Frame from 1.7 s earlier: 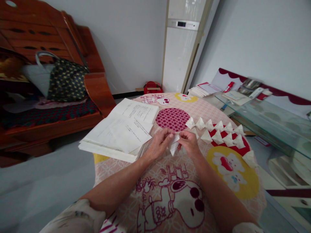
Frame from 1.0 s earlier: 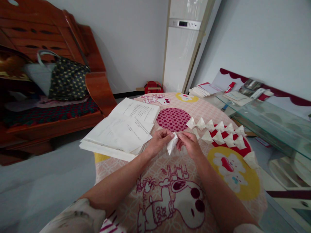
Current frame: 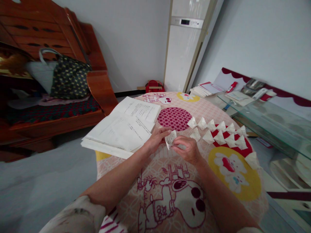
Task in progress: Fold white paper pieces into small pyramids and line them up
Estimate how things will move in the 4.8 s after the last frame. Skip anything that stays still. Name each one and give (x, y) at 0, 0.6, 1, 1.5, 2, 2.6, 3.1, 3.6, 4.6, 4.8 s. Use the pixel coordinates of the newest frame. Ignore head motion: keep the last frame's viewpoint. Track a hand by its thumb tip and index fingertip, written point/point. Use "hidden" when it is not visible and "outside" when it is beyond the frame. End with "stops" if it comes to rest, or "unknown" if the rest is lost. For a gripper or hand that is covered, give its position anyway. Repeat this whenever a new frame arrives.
small folded white printed paper: (171, 139) (169, 138) (168, 139) (166, 137) (173, 139) (175, 144) (175, 144) (173, 138) (175, 143) (179, 140)
left hand: (173, 131)/(173, 130) (172, 135)/(172, 132) (170, 131)/(167, 134) (169, 131)/(166, 134) (176, 135)/(175, 137) (178, 138)/(177, 140) (176, 137)/(176, 141) (172, 131)/(170, 136) (174, 133)/(177, 131) (173, 134)/(174, 135)
right hand: (173, 146)/(173, 148) (175, 145)/(171, 147) (172, 147)/(169, 142) (167, 151)/(165, 146) (177, 139)/(175, 141) (177, 139)/(179, 141) (176, 139)/(177, 141) (180, 136)/(180, 137) (178, 138)/(179, 140) (184, 136)/(184, 137)

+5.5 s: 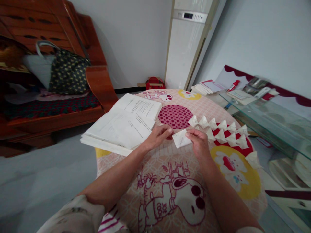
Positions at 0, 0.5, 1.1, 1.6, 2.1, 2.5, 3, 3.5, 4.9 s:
small folded white printed paper: (181, 138) (180, 137) (180, 138) (179, 140) (180, 139) (180, 138) (180, 138) (181, 141) (172, 138)
left hand: (175, 131)/(174, 136) (178, 136)/(173, 138) (178, 136)/(172, 138) (179, 136)/(174, 140) (182, 140)/(175, 144) (183, 142)/(178, 145) (185, 144)/(177, 148) (181, 139)/(178, 141) (172, 130)/(167, 133)
right hand: (186, 134)/(186, 135) (186, 134)/(185, 134) (185, 134)/(185, 135) (183, 134)/(183, 136) (184, 133)/(184, 136) (185, 132)/(185, 136) (184, 132)/(185, 136) (182, 134)/(183, 137) (176, 138)/(176, 144)

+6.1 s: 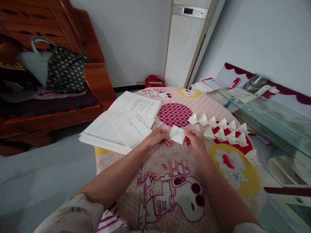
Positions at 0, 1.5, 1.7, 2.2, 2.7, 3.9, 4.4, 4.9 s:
small folded white printed paper: (177, 135) (176, 141) (176, 141) (176, 141) (176, 141) (176, 142) (176, 142) (177, 139)
left hand: (172, 139)/(170, 140) (170, 147)/(176, 146) (171, 146)/(176, 146) (174, 143)/(177, 144) (171, 140)/(172, 142) (168, 135)/(168, 137) (171, 137)/(176, 137) (178, 151)/(179, 143)
right hand: (183, 130)/(185, 137) (177, 147)/(178, 151) (177, 148)/(178, 151) (178, 145)/(177, 149) (181, 142)/(180, 145) (181, 140)/(182, 142) (181, 140)/(182, 142) (181, 140)/(184, 144)

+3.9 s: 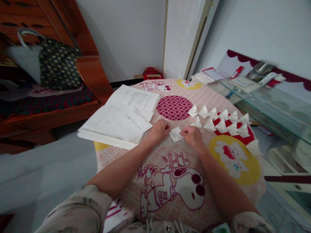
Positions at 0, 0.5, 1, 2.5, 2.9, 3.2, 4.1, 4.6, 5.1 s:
left hand: (168, 128)/(168, 130) (170, 130)/(175, 130) (178, 144)/(179, 136) (178, 143)/(179, 135) (178, 143)/(179, 135) (178, 145)/(180, 136) (179, 144)/(179, 137) (179, 144)/(180, 136) (177, 144)/(174, 136)
right hand: (181, 133)/(182, 135) (181, 133)/(182, 135) (181, 132)/(184, 137) (184, 133)/(187, 138) (183, 133)/(185, 138) (183, 133)/(185, 137) (186, 136)/(185, 136) (183, 130)/(181, 129) (180, 131)/(177, 131)

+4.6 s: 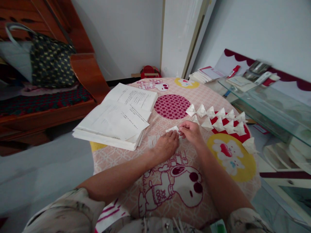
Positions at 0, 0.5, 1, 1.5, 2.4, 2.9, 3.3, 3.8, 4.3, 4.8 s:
left hand: (177, 143)/(178, 136) (175, 143)/(172, 135) (170, 128)/(170, 128) (173, 129)/(173, 130) (167, 131)/(167, 132) (176, 133)/(175, 136) (175, 134)/(176, 135) (174, 129)/(175, 129) (173, 130)/(175, 125) (172, 129)/(173, 127)
right hand: (181, 129)/(179, 128) (178, 130)/(175, 130) (178, 127)/(177, 126) (177, 130)/(176, 134) (178, 131)/(179, 135) (175, 132)/(177, 137) (177, 134)/(178, 137) (178, 127)/(178, 132) (178, 130)/(181, 135) (177, 130)/(178, 133)

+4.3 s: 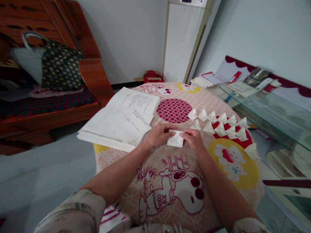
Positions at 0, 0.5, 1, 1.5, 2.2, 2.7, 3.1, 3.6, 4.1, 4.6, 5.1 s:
left hand: (175, 133)/(177, 129) (174, 133)/(175, 131) (168, 133)/(172, 132) (165, 139)/(172, 140) (168, 147)/(169, 144) (167, 140)/(167, 142) (168, 139)/(166, 142) (167, 140)/(165, 142) (167, 139)/(165, 142) (167, 139)/(165, 142) (170, 142)/(177, 144)
right hand: (180, 134)/(182, 139) (179, 134)/(180, 137) (181, 134)/(180, 135) (177, 144)/(175, 148) (178, 147)/(178, 150) (179, 142)/(176, 141) (181, 142)/(182, 146) (180, 140)/(182, 144) stops

